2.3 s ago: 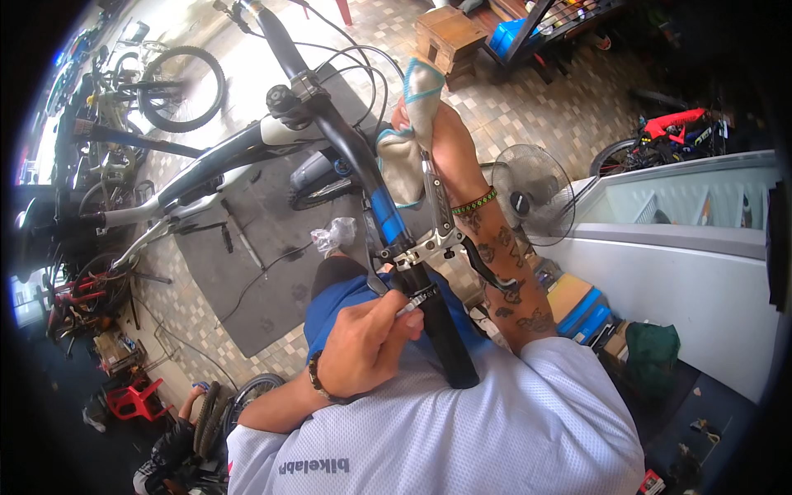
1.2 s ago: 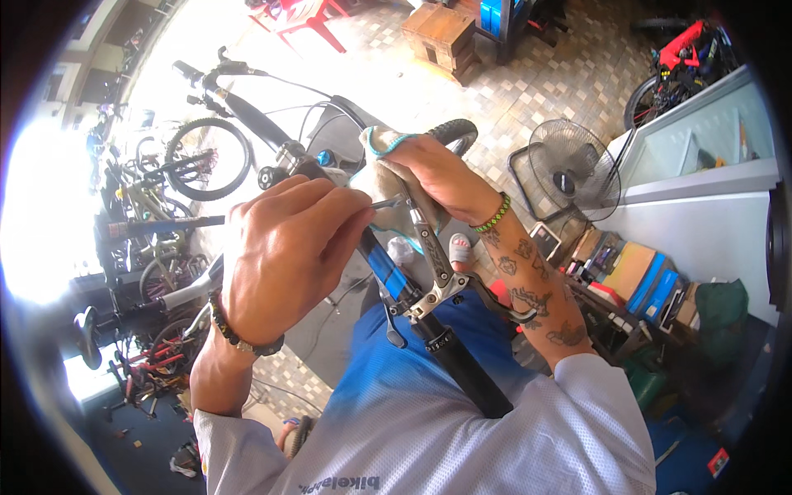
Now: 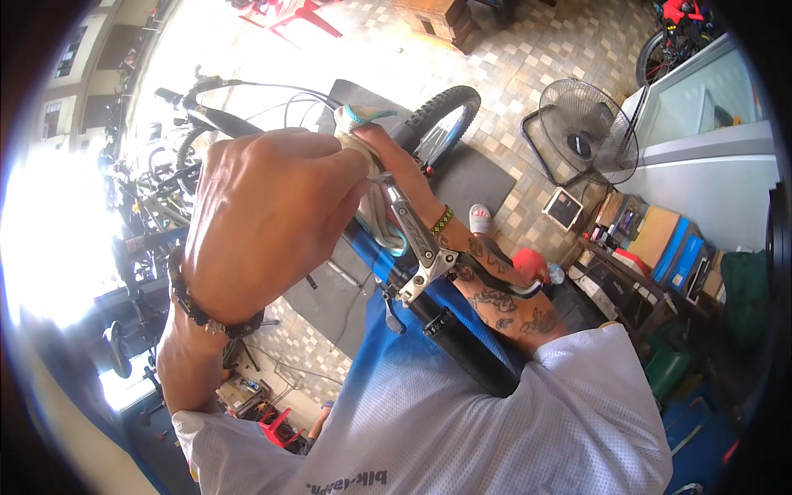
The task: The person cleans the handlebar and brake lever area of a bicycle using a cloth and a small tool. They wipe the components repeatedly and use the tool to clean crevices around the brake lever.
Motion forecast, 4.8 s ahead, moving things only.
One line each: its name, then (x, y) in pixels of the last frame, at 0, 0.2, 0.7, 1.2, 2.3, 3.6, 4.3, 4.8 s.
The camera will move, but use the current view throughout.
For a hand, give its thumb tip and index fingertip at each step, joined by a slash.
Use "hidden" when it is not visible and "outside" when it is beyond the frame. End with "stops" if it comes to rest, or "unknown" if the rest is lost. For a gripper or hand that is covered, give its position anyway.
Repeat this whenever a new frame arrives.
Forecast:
beige cloth with teal trim: (365, 161) (355, 116) (366, 179) (354, 114) (357, 164) hidden (302, 4) (381, 191)
small silver wrench: (376, 178) (376, 176) (376, 170) hidden (254, 226) hidden (489, 231) (471, 229)
left hand: (339, 185)/(340, 176) (349, 180)/(344, 173) (347, 172)/(340, 171) (342, 176)/(337, 174) (235, 228)/(265, 211) (365, 235)/(358, 209) (267, 60)/(290, 30) (351, 176)/(378, 168)
right hand: (359, 126)/(341, 136) (357, 124)/(337, 134) (360, 116)/(335, 132) (362, 119)/(337, 138) (358, 118)/(336, 133) (483, 208)/(479, 212) (517, 228)/(494, 224) (502, 219)/(478, 218)

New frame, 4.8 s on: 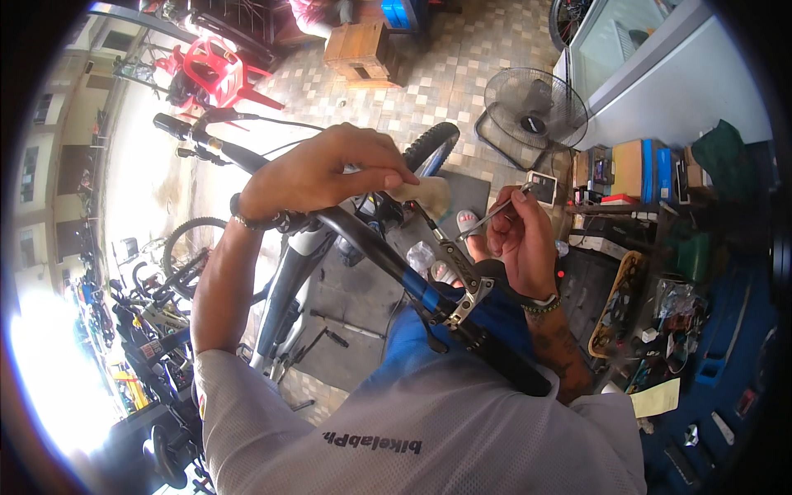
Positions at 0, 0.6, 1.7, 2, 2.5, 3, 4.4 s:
small silver wrench: (497, 210) (502, 202) (480, 202) (471, 205) (470, 180) (478, 186) (501, 159)
left hand: (393, 191)/(414, 178) (406, 197)/(408, 187) (406, 206)/(415, 182) (410, 203)/(415, 181) (410, 201)/(416, 183) stops
right hand: (519, 191)/(499, 200) (529, 176)/(512, 184) (504, 176)/(483, 184) (488, 179)/(471, 190) (462, 191)/(458, 181) (498, 155)/(479, 167) (526, 117)/(497, 142)

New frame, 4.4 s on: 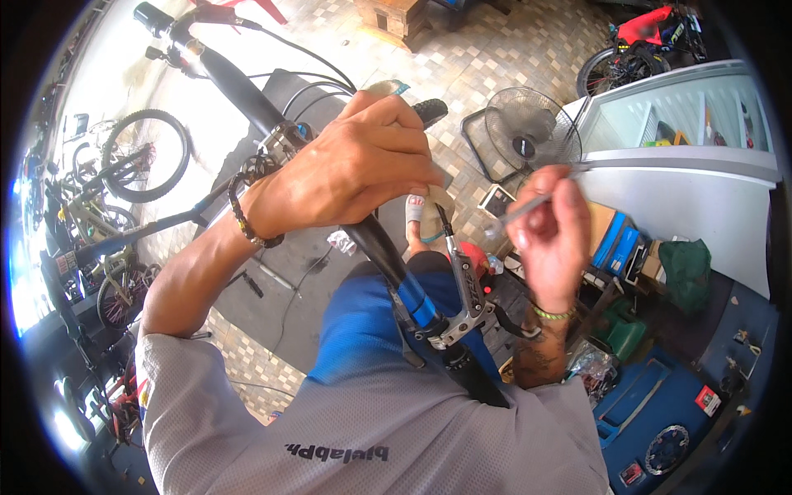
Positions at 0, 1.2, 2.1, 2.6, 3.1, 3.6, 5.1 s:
small silver wrench: (530, 205) (411, 282) (447, 221) (497, 273) (459, 216) (454, 217) (439, 45)
left hand: (420, 199)/(432, 178) (415, 199)/(429, 180) (412, 202)/(428, 182) (402, 200)/(422, 179) (404, 201)/(428, 181) (412, 200)/(427, 183) (408, 193)/(425, 178)
right hand: (578, 182)/(534, 187) (423, 286)/(423, 269) (472, 207)/(453, 208) (477, 292)/(473, 265) (483, 207)/(461, 207) (477, 203)/(457, 204) (431, 31)/(425, 46)

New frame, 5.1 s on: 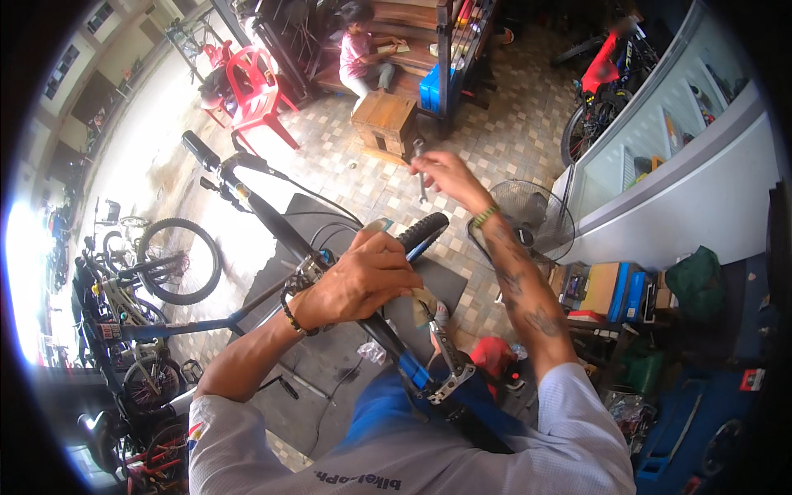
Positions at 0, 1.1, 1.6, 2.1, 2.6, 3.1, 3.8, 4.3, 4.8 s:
small silver wrench: (421, 171) (450, 308) (436, 317) (479, 306) (446, 308) (400, 358) (450, 305) (473, 288) (483, 276)
right hand: (412, 161)/(411, 173) (471, 295)/(452, 298) (445, 304)/(431, 305) (478, 319)/(468, 315) (466, 287)/(451, 294) (404, 365)/(400, 350) (470, 283)/(457, 291) (483, 272)/(463, 291) (508, 254)/(480, 273)

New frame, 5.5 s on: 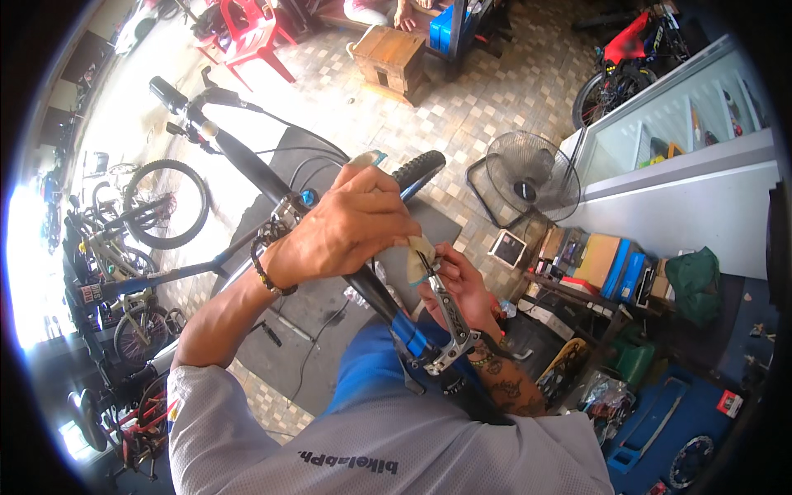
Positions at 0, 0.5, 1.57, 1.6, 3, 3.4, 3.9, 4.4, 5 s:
beige cloth with teal trim: (418, 257) (417, 262) (423, 262) (424, 262) (417, 256) (417, 257) (419, 258) (443, 261) (442, 272)
small silver wrench: (437, 265) (423, 284) (455, 295) (456, 294) (450, 259) (480, 256) (480, 258) (497, 259) (508, 260)
left hand: (399, 248)/(412, 232) (402, 248)/(412, 232) (402, 256)/(411, 238) (401, 256)/(411, 238) (400, 246)/(408, 230) (399, 244)/(412, 231) (402, 246)/(409, 232) (416, 269)/(434, 259) (427, 264)/(417, 257)
right hand: (448, 245)/(436, 249) (426, 267)/(406, 248) (448, 284)/(451, 281) (444, 288)/(448, 286) (471, 243)/(449, 249) (464, 254)/(461, 253) (485, 230)/(459, 256) (477, 239)/(463, 246) (520, 256)/(506, 261)

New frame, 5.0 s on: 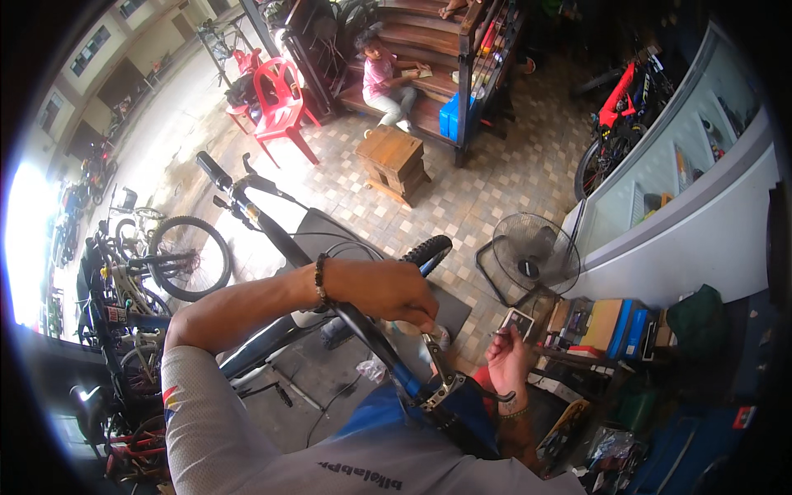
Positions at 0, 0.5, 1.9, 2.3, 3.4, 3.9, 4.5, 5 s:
beige cloth with teal trim: (436, 337) (452, 328) (407, 305) (423, 339) (409, 330) (405, 313) (394, 322) (393, 324)
small silver wrench: (505, 332) (511, 334) (513, 336) (513, 338) (519, 340) (506, 332) (507, 342) (481, 288)
left hand: (424, 330)/(416, 325) (419, 331)/(422, 322) (410, 297)/(413, 290) (411, 337)/(425, 327) (416, 326)/(423, 323) (406, 337)/(420, 327) (412, 338)/(413, 328) (408, 335)/(413, 329)
right hand: (516, 327)/(503, 332) (526, 327)/(513, 332) (528, 329)/(514, 333) (529, 332)/(514, 333) (533, 335)/(519, 335) (524, 324)/(510, 330) (522, 323)/(507, 331) (479, 280)/(463, 298)

